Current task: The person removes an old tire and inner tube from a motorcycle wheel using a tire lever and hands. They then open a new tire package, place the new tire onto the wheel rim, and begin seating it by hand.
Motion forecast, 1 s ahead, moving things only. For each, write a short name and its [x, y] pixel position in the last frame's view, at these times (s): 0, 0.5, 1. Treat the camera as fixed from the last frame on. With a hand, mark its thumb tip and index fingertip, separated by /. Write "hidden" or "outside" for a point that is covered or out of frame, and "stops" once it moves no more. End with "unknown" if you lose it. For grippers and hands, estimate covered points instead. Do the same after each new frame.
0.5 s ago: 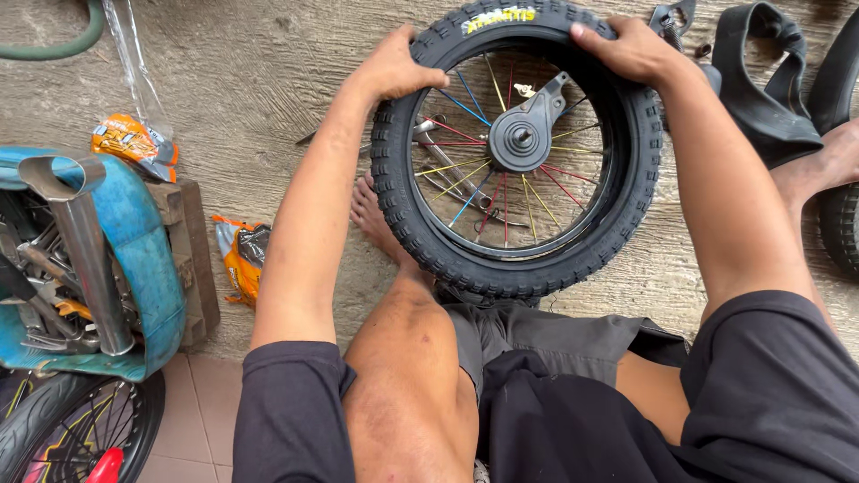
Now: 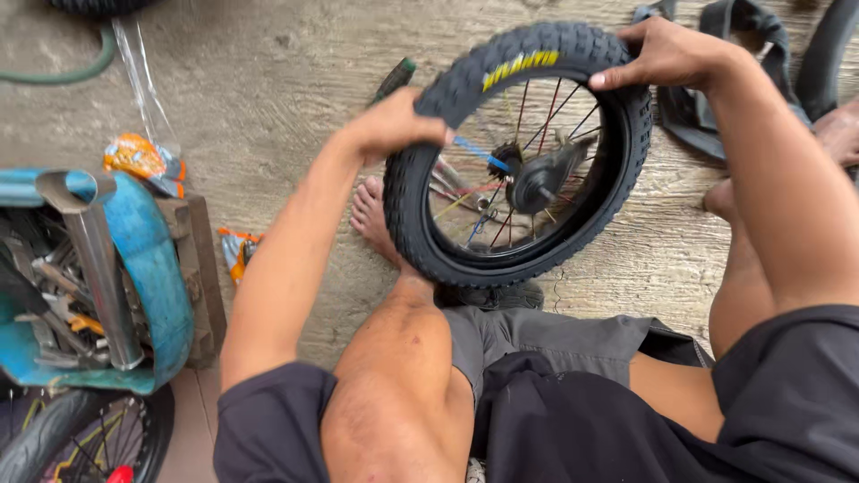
black knobby tire with yellow lettering: [518, 153] [557, 122] [585, 131]
wheel rim with colorful spokes: [523, 174] [510, 85] [546, 109]
left hand: [450, 140]/[448, 113] [524, 245]/[498, 152] [581, 265]/[572, 162]
right hand: [594, 89]/[598, 48] [645, 59]/[678, 28] [572, 255]/[548, 166]

